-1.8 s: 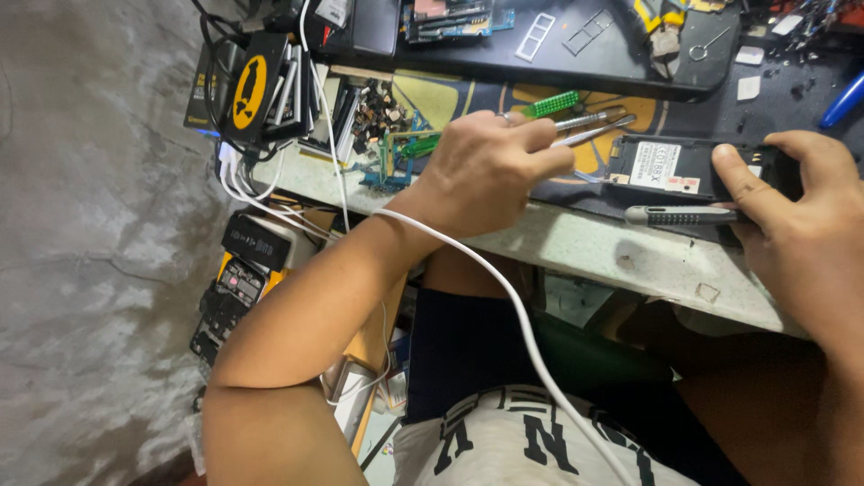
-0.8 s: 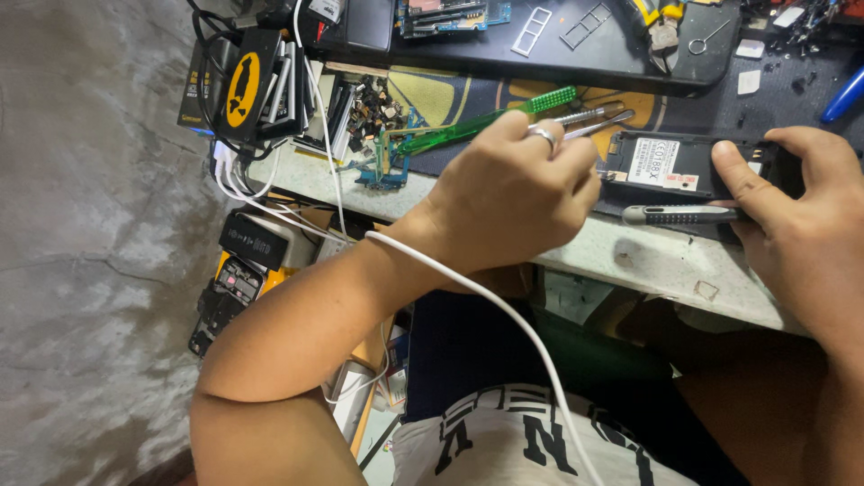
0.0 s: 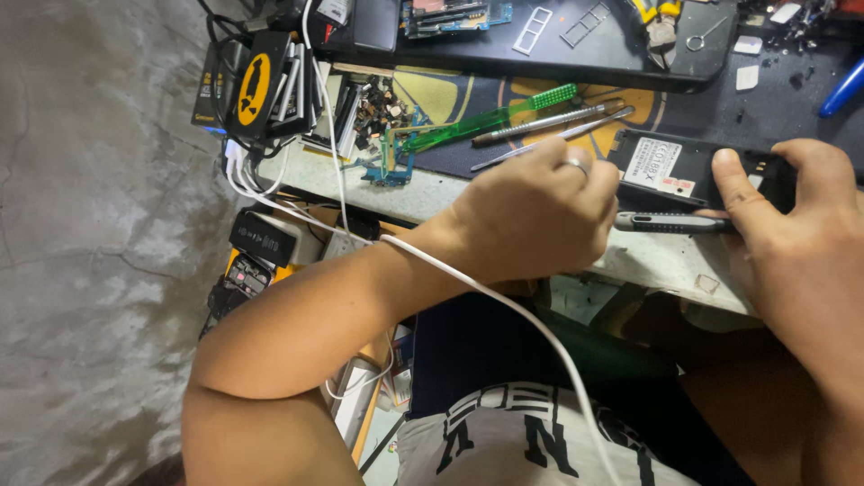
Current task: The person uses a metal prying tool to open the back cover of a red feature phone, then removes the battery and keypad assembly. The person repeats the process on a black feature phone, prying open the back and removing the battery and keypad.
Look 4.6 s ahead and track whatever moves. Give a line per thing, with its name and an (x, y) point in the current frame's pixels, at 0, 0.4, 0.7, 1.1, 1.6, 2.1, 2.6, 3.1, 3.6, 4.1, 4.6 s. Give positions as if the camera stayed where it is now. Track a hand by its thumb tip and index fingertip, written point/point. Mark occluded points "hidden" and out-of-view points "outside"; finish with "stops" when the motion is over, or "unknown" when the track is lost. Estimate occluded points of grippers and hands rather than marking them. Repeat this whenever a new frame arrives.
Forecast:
left hand: (605, 206)/(567, 206) (585, 189)/(554, 196) (522, 160)/(551, 169) (548, 168)/(557, 152) (553, 175)/(560, 159) (550, 186)/(562, 171) (543, 167)/(569, 169) (542, 165)/(556, 151) (558, 175)/(556, 161) (560, 175)/(558, 167) (548, 182)/(564, 169)
right hand: (728, 233)/(726, 169) (731, 232)/(731, 171) (737, 222)/(728, 166) (739, 211)/(733, 164) (739, 215)/(728, 165) (741, 215)/(731, 165) (741, 218)/(729, 164) (733, 215)/(727, 162) (735, 214)/(728, 158) (738, 210)/(736, 163) (736, 204)/(731, 158)

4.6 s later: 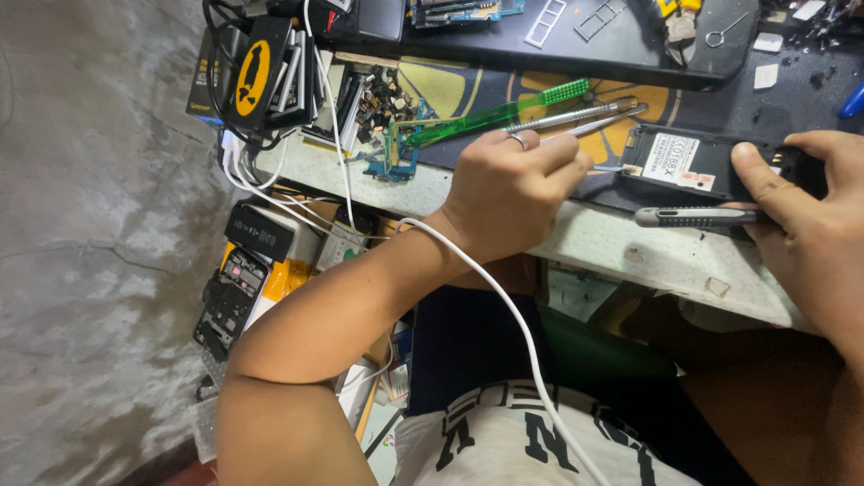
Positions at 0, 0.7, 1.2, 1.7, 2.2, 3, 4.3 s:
gray and black utility knife: (695, 216) (670, 123) (654, 129) (653, 128) (649, 133) (647, 130) (644, 126)
left hand: (560, 180)/(577, 166) (562, 154)/(574, 146) (567, 155)/(564, 151) (568, 159)/(577, 146) (567, 169)/(569, 165) (552, 173)/(577, 162) (588, 196)/(565, 194)
right hand: (749, 205)/(747, 158) (670, 151)/(670, 134) (652, 163)/(652, 141) (649, 157)/(646, 135) (635, 161)/(642, 137) (641, 159)/(645, 143) (651, 152)/(645, 134)

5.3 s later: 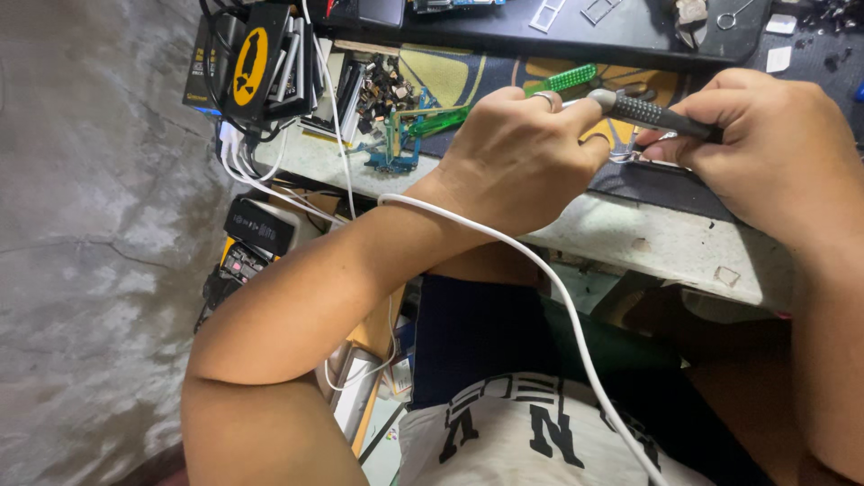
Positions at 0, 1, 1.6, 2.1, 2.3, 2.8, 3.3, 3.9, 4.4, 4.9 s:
gray and black utility knife: (657, 116) (649, 114) (646, 133) (649, 137) (639, 136) (679, 119) (686, 65) (678, 69) (673, 69) (696, 72)
light blue curved tweezers: (617, 157) (565, 132) (533, 120) (527, 129) (527, 129) (527, 129) (545, 132) (566, 147) (605, 121) hidden
left hand: (583, 151)/(582, 147) (524, 150)/(557, 119) (500, 148)/(530, 105) (504, 140)/(529, 109) (507, 138)/(530, 108) (515, 144)/(537, 115) (538, 159)/(582, 140) (556, 155)/(598, 150) (583, 154)/(591, 159) (657, 100)/(643, 106)
right hand: (656, 150)/(654, 127) (644, 150)/(648, 124) (649, 159)/(663, 134) (658, 149)/(678, 130) (667, 152)/(678, 126) (672, 144)/(683, 133) (686, 104)/(697, 102) (678, 111)/(689, 115) (675, 114)/(685, 113) (688, 109)/(692, 109)

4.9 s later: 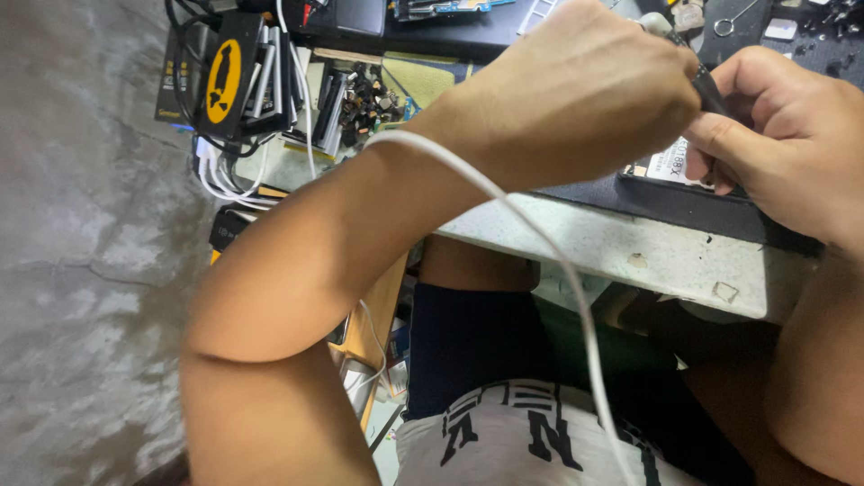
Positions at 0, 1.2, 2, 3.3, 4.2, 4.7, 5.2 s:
gray and black utility knife: (699, 78) (659, 121) (655, 121) (637, 132) (657, 118) hidden hidden
light blue curved tweezers: hidden (590, 176) (598, 178) (598, 177) (544, 142) (541, 137) (527, 146)
left hand: (660, 113)/(646, 118) (572, 185)/(591, 185) (560, 217)/(589, 191) (574, 213)/(589, 188) (535, 158)/(561, 137) (558, 158)/(571, 126) (653, 268)/(671, 232)
right hand: (691, 117)/(695, 117) (655, 174)/(660, 157) (655, 166)/(654, 152) (650, 189)/(653, 156) (656, 186)/(676, 121) unknown

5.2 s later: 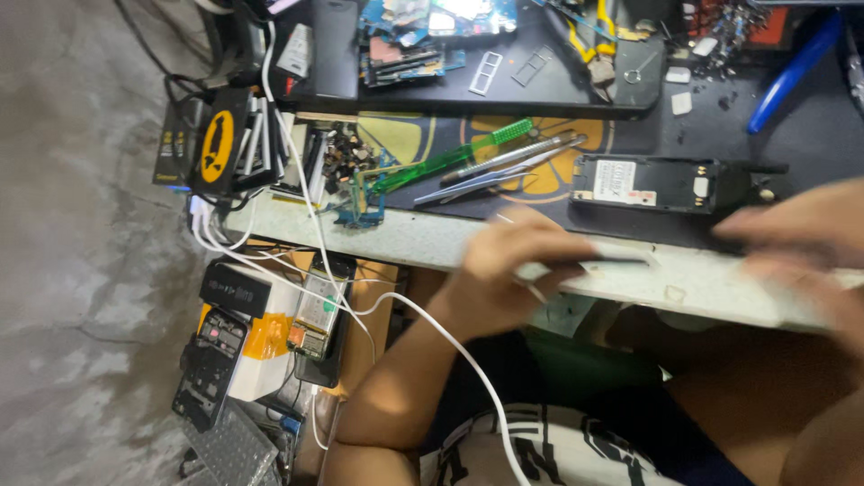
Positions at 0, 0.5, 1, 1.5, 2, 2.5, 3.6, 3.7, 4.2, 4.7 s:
red feature phone with black back: (661, 184) (661, 184) (661, 197) (658, 200) (631, 193) (644, 185) (706, 157) (712, 158) (723, 164) (725, 216)
black screwdriver with gray cap: (594, 261) (559, 207) (560, 213) (560, 217) (510, 191) (446, 232) hidden hidden (624, 148) (706, 210)
left hand: (582, 280)/(587, 247) (521, 233)/(515, 202) (523, 241)/(511, 208) (524, 244)/(511, 212) (482, 229)/(448, 202) (436, 244)/(375, 220) (679, 208)/(735, 166) (681, 210)/(743, 185) (696, 260)/(746, 224) (704, 249)/(759, 161)
right hand: (688, 293)/(679, 235) (713, 236)/(743, 141) (700, 230)/(746, 150) (704, 233)/(744, 153) (635, 230)/(652, 172) (636, 192)/(642, 159) (667, 205)/(692, 134) (668, 207)/(693, 136) (674, 216)/(701, 143) (675, 242)/(709, 157)

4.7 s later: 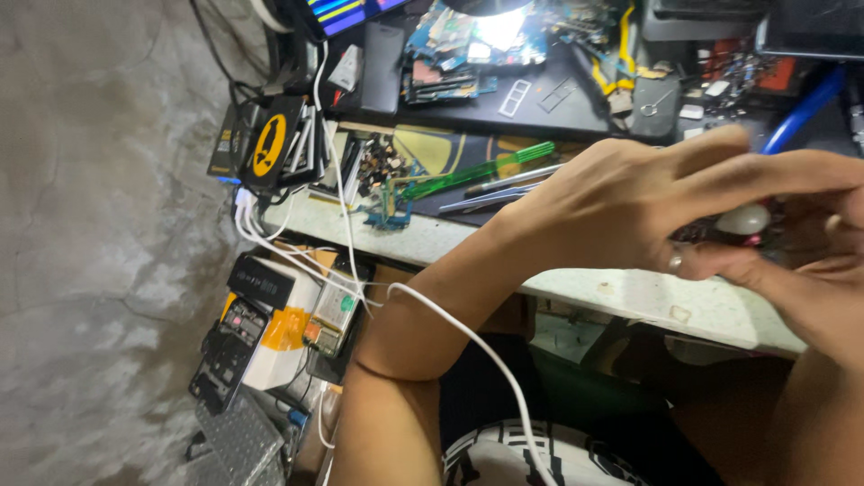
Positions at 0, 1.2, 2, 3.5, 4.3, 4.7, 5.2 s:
red feature phone with black back: (756, 236) (770, 174) (730, 178) (729, 178) (745, 169) stops
black screwdriver with gray cap: (740, 223) (546, 214) (465, 189) (486, 170) stops
flat metal prying tool: (513, 190) (513, 190) (513, 190) (548, 166) (603, 267) (649, 284) (601, 231)
left hand: (734, 263)/(795, 180) (581, 205)/(599, 177) (467, 189)/(462, 174) (529, 172)/(521, 176) (638, 245)/(647, 227) (658, 262)/(666, 249) (644, 216)/(643, 211)
right hand: (705, 257)/(745, 179) (790, 181)/(858, 155) (782, 187)/(776, 186) (770, 191)/(764, 176) (767, 174)/(827, 160) (770, 172)/(826, 159) (758, 187)/(811, 169)

